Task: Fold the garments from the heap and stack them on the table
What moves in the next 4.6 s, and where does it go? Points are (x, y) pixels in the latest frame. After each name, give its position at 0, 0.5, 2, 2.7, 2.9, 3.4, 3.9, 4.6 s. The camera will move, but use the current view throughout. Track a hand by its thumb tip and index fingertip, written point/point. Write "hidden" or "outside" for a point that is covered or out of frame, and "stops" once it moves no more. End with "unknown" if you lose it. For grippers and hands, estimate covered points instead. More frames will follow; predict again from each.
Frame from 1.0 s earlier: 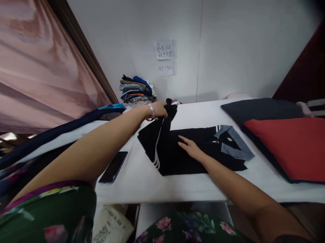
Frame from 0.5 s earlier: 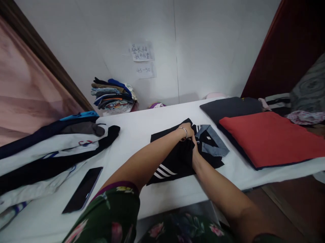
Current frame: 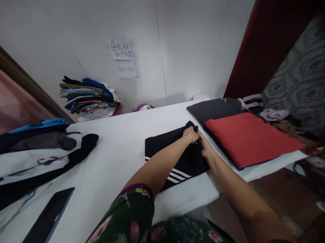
black top with white stripes: (177, 157) (178, 158) (179, 159) (177, 158) (177, 158) (175, 157) (168, 160) (168, 160)
left hand: (198, 135)/(194, 131) (182, 143)/(183, 134) unknown
right hand: (196, 130)/(188, 131) (196, 138)/(195, 133) (184, 133)/(189, 127) (173, 146)/(174, 138) (190, 147)/(191, 139) (207, 146)/(204, 140) (220, 170)/(210, 159) (224, 168)/(211, 156)

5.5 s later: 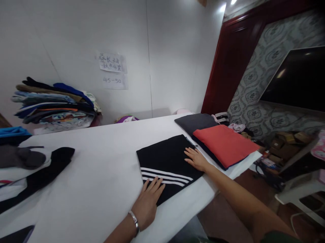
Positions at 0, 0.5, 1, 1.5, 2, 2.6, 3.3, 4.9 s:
black top with white stripes: (169, 165) (169, 165) (169, 165) (169, 165) (169, 165) (172, 168) (168, 167) (143, 177)
left hand: (151, 208)/(168, 186) (150, 212)/(166, 187) (154, 210)/(168, 187) (161, 192)/(162, 183) (151, 158)/(150, 153) (147, 160)/(142, 155) (145, 164)/(143, 160) (122, 173)/(117, 169)
right hand: (185, 160)/(183, 153) (164, 152)/(163, 144) (176, 141)/(177, 137) (168, 168)/(164, 160) (159, 195)/(152, 179) (185, 200)/(176, 192) (193, 154)/(196, 145) (165, 181)/(161, 171)

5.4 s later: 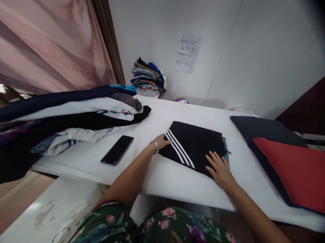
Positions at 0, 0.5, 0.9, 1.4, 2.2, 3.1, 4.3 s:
black top with white stripes: (194, 147) (194, 147) (193, 142) (197, 140) (197, 137) (275, 109) (274, 121)
left hand: (173, 142)/(167, 136) (164, 147)/(161, 141) (163, 138)/(160, 136) (167, 139)/(164, 135) (170, 135)/(169, 137) (246, 112)/(243, 113) (223, 145)/(220, 144)
right hand: (208, 167)/(205, 156) (211, 171)/(209, 158) (225, 171)/(230, 160) (225, 157)/(231, 151) (220, 150)/(228, 142) (317, 109)/outside (250, 136)/(252, 132)

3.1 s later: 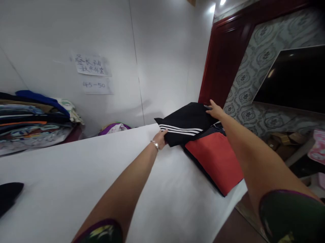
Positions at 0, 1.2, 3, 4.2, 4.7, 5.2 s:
black top with white stripes: (185, 123) (190, 130) (191, 133) stops
navy jacket with light blue trim: hidden hidden hidden hidden (81, 196) (127, 204)
left hand: (169, 132)/(169, 132) (165, 177)/(164, 176) unknown
right hand: (205, 113)/(209, 102) (185, 147)/(185, 141) unknown

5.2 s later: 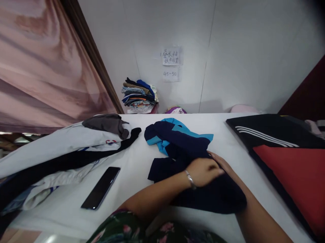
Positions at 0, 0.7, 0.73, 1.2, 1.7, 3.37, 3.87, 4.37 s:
navy jacket with light blue trim: (193, 162) (188, 173) (187, 173) (196, 173) (195, 174) (189, 184) (187, 182) (188, 179)
left hand: (222, 173)/(218, 175) (170, 161)/(169, 153) (170, 162)/(169, 153) (169, 157)/(168, 151) (179, 149)/(177, 150) (112, 176)/(111, 178) (160, 152)/(157, 151) (161, 155)/(156, 156)

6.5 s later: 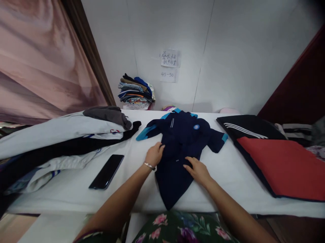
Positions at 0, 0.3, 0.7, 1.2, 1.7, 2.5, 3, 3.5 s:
navy jacket with light blue trim: (179, 150) (177, 156) (180, 163) (178, 162) (175, 159) (178, 159) (172, 156) (177, 155)
left hand: (163, 146)/(163, 148) (126, 158)/(126, 164) (134, 164)/(131, 171) (145, 136)/(142, 135) (135, 111)/(135, 105) (179, 141)/(177, 139) (195, 153)/(192, 152) unknown
right hand: (186, 164)/(185, 159) (217, 168)/(218, 169) (232, 168)/(230, 164) (209, 159)/(211, 150) (208, 159)/(209, 150) (208, 149)/(207, 141) (217, 142)/(223, 138) (249, 112)/(247, 108)

